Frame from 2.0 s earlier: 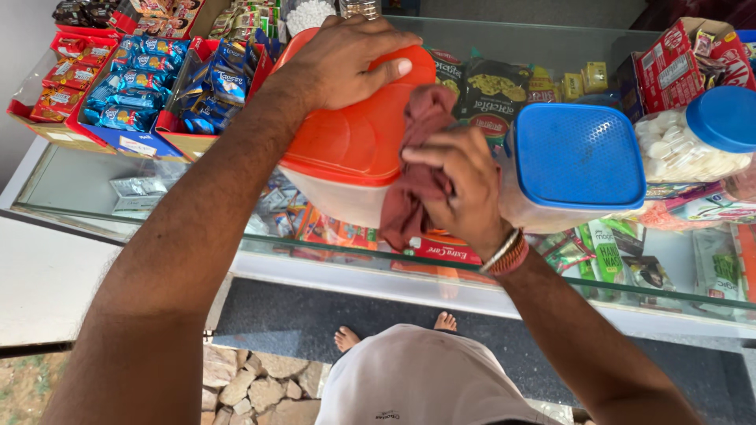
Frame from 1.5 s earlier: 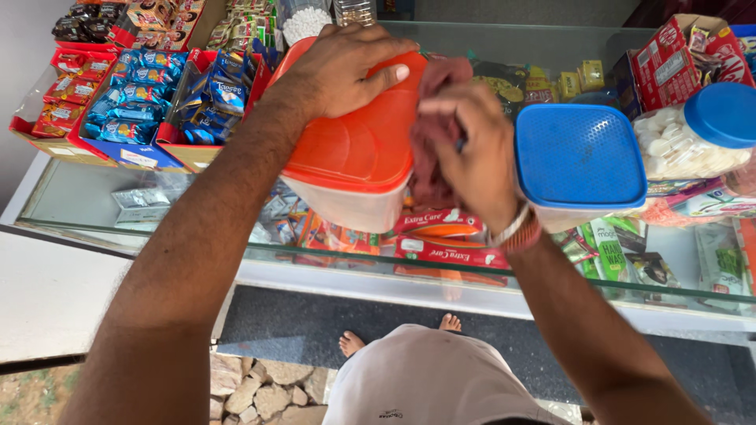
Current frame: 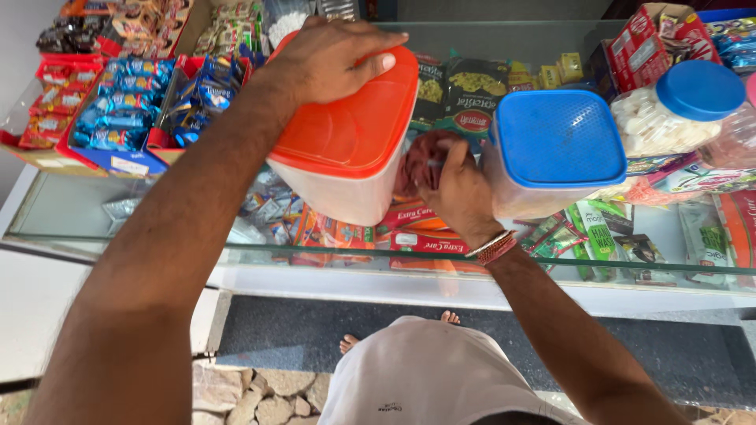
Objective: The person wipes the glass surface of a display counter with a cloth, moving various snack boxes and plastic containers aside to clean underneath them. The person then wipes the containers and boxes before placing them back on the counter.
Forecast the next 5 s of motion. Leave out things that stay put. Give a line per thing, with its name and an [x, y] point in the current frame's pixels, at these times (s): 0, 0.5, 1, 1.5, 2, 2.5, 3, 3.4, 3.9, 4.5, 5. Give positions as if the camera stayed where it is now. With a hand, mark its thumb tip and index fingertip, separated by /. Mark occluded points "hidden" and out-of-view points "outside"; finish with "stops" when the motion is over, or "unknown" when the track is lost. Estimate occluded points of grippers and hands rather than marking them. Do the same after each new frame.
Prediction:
maroon cleaning cloth: [423, 163] [414, 114] [415, 110] [420, 133] [418, 143] [418, 149] [412, 149] [416, 164] [416, 175] [423, 137] [422, 169]
left hand: [387, 64]/[400, 37] [383, 75]/[387, 43] [385, 87]/[395, 40] [384, 82]/[329, 25] [384, 96]/[370, 32] [383, 63]/[353, 22] [376, 59]/[359, 31] [379, 58]/[363, 27] [382, 56]/[369, 26] [393, 76]/[392, 36] [395, 73]/[370, 30]
right hand: [419, 179]/[444, 145] [395, 166]/[400, 139] [429, 62]/[420, 54] [430, 81]/[418, 74] [431, 124]/[425, 99] [419, 88]/[418, 59] [421, 146]/[425, 127] [411, 182]/[414, 164] [427, 161]/[426, 150] [424, 61]/[412, 37] [423, 163]/[418, 127]

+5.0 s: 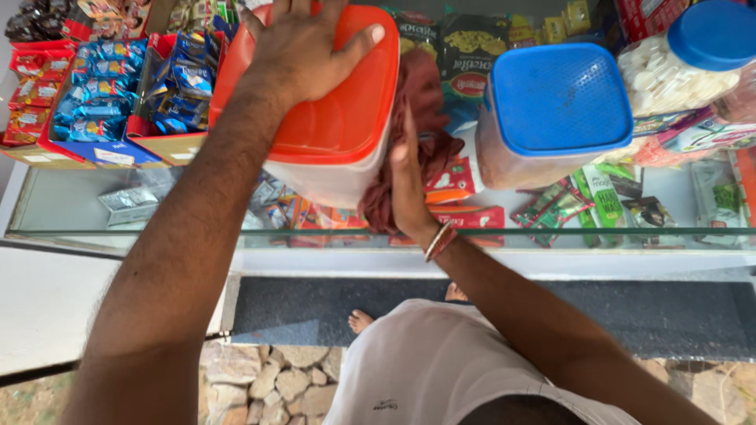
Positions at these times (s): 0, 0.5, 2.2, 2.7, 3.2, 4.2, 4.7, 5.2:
translucent plastic container with red lid: [314, 102] [329, 95] hidden [341, 102] [334, 96] [301, 98] [320, 87] [330, 83]
maroon cleaning cloth: [411, 148] [422, 111] [425, 141] [423, 148] [424, 157] [415, 151] [443, 166] [456, 175]
left hand: [374, 41]/outside [407, 43]/[388, 10] unknown
right hand: [411, 141]/[405, 100] [471, 52]/[429, 15] [419, 100]/[384, 90] [456, 30]/[406, 39] [456, 58]/[411, 58] [403, 144]/[410, 117] [442, 113]/[414, 99] [439, 128]/[418, 115]

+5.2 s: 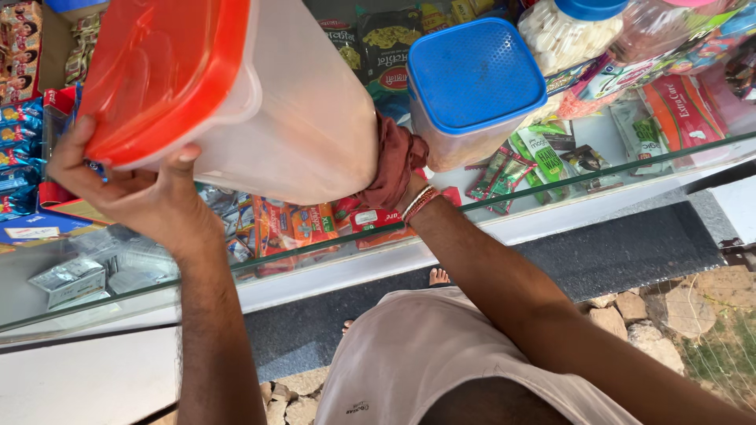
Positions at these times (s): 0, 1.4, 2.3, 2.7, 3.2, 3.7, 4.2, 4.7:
translucent plastic container with red lid: [236, 97] [40, 143] outside outside outside outside outside [148, 54]
maroon cleaning cloth: [393, 163] [267, 214] [148, 274] [265, 191] [237, 145] [245, 113] [318, 60] [356, 121]
left hand: [200, 143]/[98, 132] [64, 157]/outside outside outside outside outside [37, 133]/outside [173, 80]/[65, 51]
right hand: [365, 122]/[343, 114] [246, 252]/[241, 237] [133, 303]/[109, 297] [247, 213]/[238, 198] [222, 179]/[215, 157] [210, 146]/[205, 124] [293, 80]/[293, 57] [336, 147]/[334, 121]

